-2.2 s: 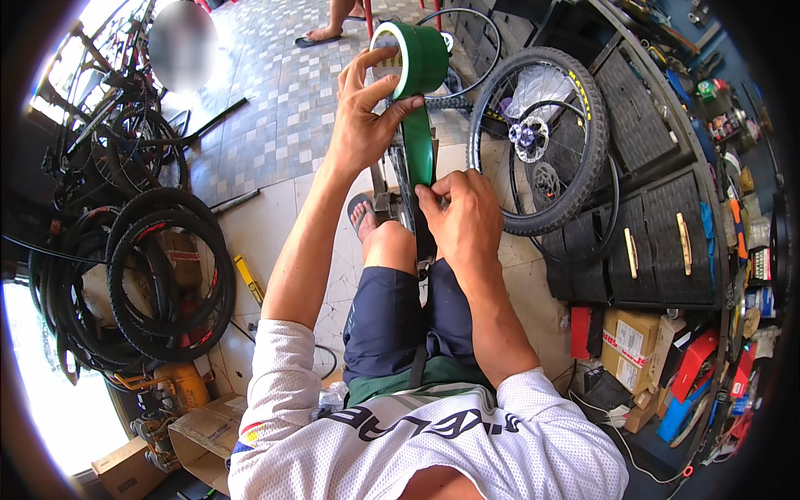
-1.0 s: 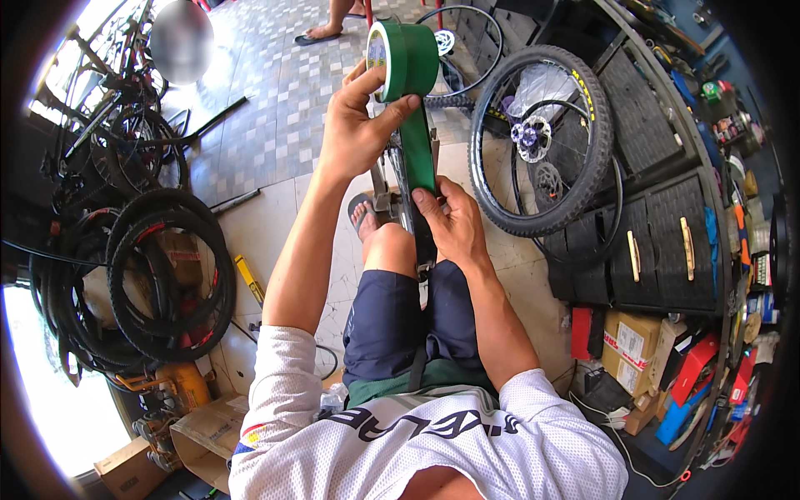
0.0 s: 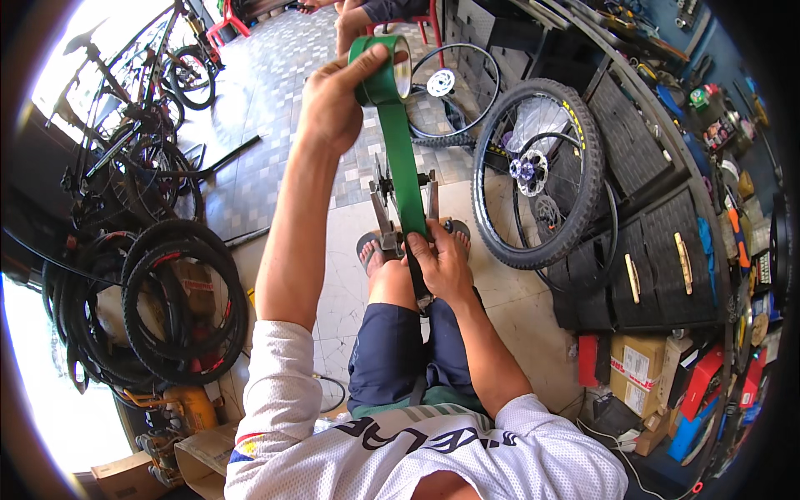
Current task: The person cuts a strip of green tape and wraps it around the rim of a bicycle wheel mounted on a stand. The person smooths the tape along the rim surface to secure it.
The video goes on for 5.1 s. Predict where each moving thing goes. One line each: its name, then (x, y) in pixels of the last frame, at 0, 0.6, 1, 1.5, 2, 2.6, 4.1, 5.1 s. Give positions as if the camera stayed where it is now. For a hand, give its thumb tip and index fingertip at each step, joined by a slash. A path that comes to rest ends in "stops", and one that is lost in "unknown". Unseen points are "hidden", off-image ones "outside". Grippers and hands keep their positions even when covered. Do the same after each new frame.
roll of green tape: (380, 70) (375, 13) (373, 19) (368, 26) (373, 29) (374, 43) (363, 58) (362, 60)
left hand: (385, 54)/(393, 54) (387, 22)/(385, 7) (389, 33)/(382, 17) (386, 40)/(378, 24) (390, 50)/(382, 37) (389, 62)/(380, 46) (371, 78)/(366, 75) (369, 90)/(360, 77)
right hand: (409, 234)/(409, 230) (410, 237)/(409, 232) (411, 242)/(411, 245) (412, 242)/(412, 245) (411, 246)/(411, 246) (411, 246)/(410, 241) (552, 266)/(565, 231) (766, 259)/(765, 264)

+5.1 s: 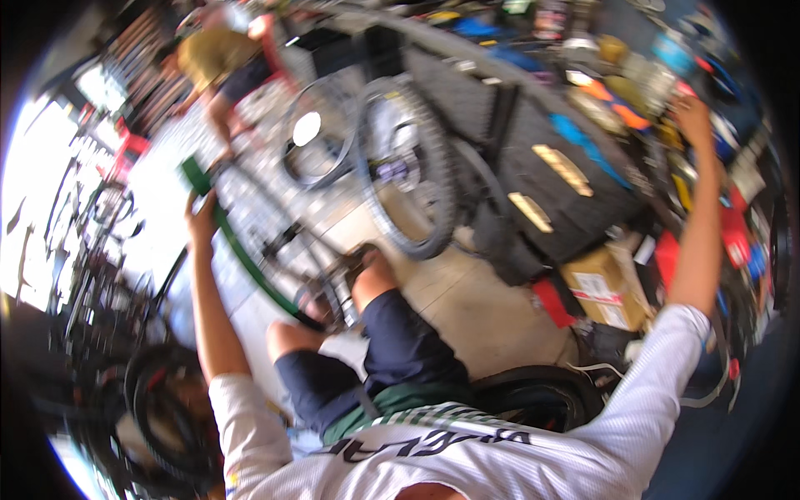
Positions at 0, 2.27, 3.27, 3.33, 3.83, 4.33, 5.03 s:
crumpled beige rag: (702, 164) (702, 164) (702, 164) (702, 164) (702, 164) (617, 199) (291, 306)
right hand: (666, 96)/(669, 101) (618, 10)/(617, 3) (678, 83)/(682, 85) (688, 91)/(696, 99) (701, 159)/(699, 152) (684, 38)/(688, 33) (289, 288)/(293, 272)

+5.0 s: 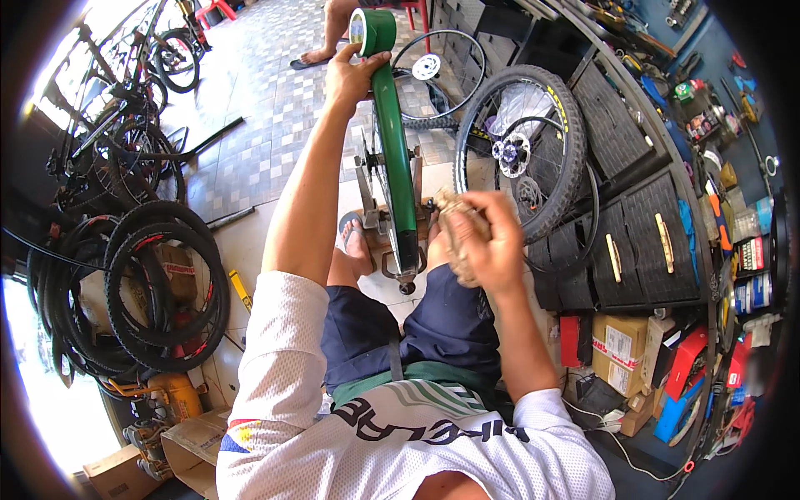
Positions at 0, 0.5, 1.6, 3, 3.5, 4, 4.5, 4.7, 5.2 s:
roll of green tape: (372, 32) (372, 31) (377, 28) (371, 34) (373, 40) (373, 81) (376, 86) (364, 72) (378, 18)
crumpled beige rag: (460, 235) (404, 191) (417, 260) (401, 179) (406, 211) (408, 210) (406, 212) (406, 212) (416, 224)
left hand: (392, 55)/(372, 52) (392, 58)/(362, 50) (394, 53)/(364, 46) (388, 57)/(363, 52) (394, 67)/(369, 58) (396, 111)/(382, 95) (403, 96)/(405, 93) (397, 88)/(398, 78) outside/(391, 0)
right hand: (455, 214)/(464, 200) (406, 182)/(408, 179) (415, 247)/(419, 244) (394, 158)/(399, 155) (400, 196)/(408, 193) (400, 181)/(407, 169) (396, 190)/(405, 182) (395, 191)/(406, 185) (409, 203)/(416, 199)

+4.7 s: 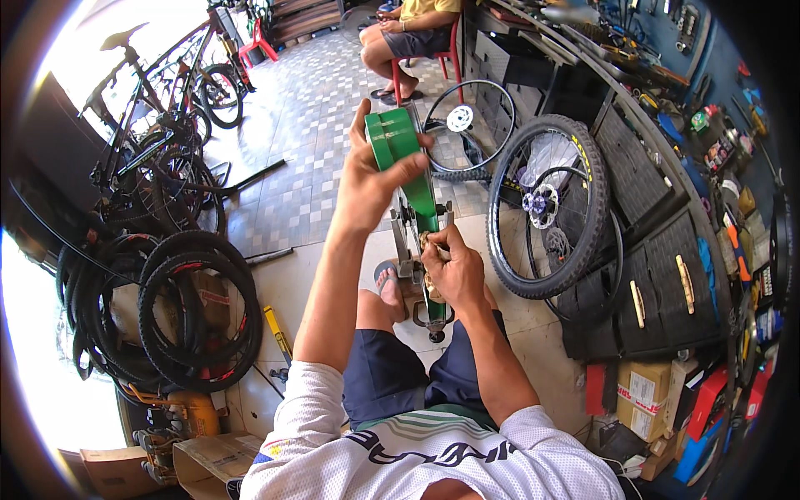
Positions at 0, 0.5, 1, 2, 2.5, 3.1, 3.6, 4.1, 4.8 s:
roll of green tape: (394, 139) (406, 83) (397, 55) (387, 45) (385, 56) (391, 71) (393, 80) stops
tireless spoked bicycle wheel with green rim tape: (422, 219) (419, 218) (413, 215) (416, 204) stops
left hand: (423, 154)/(424, 143) (412, 59)/(417, 64) (417, 40)/(414, 50) (407, 62)/(396, 54) (406, 73)/(394, 67) (410, 85)/(400, 78) (411, 94)/(402, 86) stops
right hand: (425, 246)/(434, 240) (437, 257)/(444, 253) (437, 254)/(444, 249) (427, 264)/(436, 259) stops

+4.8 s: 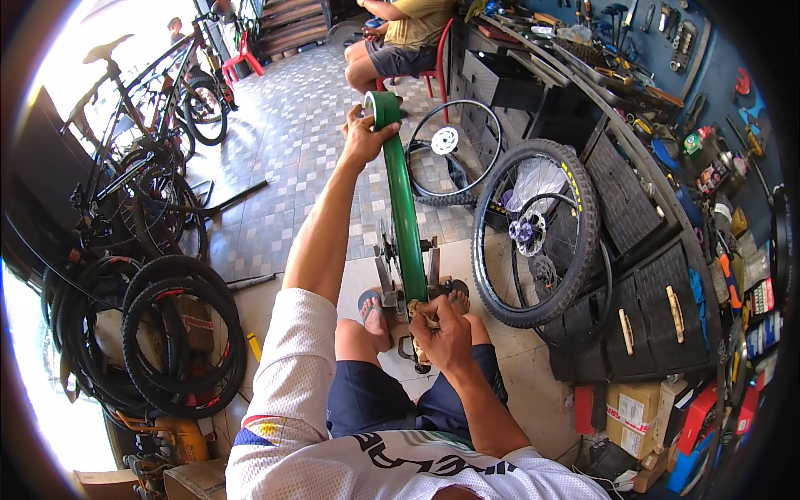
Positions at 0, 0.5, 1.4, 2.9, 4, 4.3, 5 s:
roll of green tape: (381, 110) (379, 111) (381, 112) (380, 117) (388, 132) (387, 164) (397, 174)
tireless spoked bicycle wheel with green rim tape: (405, 246) (405, 246) (405, 246) (407, 257) (409, 262) (407, 277) (410, 260)
crumpled beige rag: (421, 327) (420, 325) (421, 326) (407, 200) (419, 258) (416, 272) (416, 302)
left hand: (399, 130)/(388, 120) (396, 129)/(387, 121) (398, 130)/(386, 127) (401, 136)/(397, 138) (408, 158)/(403, 154) (407, 194)/(400, 187) (411, 160)/(414, 157)
right hand: (413, 314)/(424, 311) (413, 315)/(423, 311) (415, 315)/(424, 311) (400, 173)/(406, 171) (412, 232)/(420, 230) (407, 246)/(417, 238) (411, 286)/(421, 281)

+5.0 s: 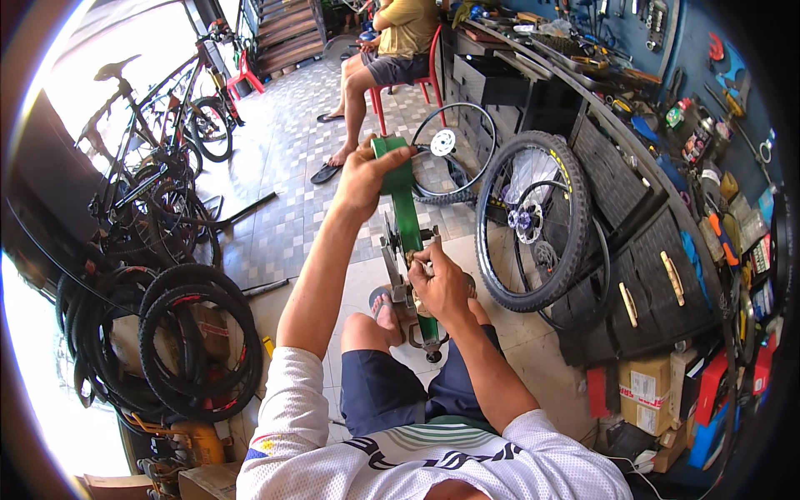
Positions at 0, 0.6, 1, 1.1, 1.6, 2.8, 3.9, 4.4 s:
roll of green tape: (392, 162) (370, 96) (372, 94) (376, 94) (357, 67) (370, 92) (375, 115) (377, 115)
crumpled beige rag: (419, 278) (425, 304) stops
left hand: (403, 149)/(407, 148) (368, 75)/(373, 73) (382, 73)/(381, 66) (386, 75)/(384, 66) (380, 81)/(379, 74) (390, 106)/(383, 97) (394, 128)/(386, 120) (397, 128)/(387, 120)
right hand: (413, 263)/(422, 259) (419, 290)/(427, 287) (419, 293)/(429, 290) (420, 293)/(430, 290) (420, 301)/(429, 298) stops

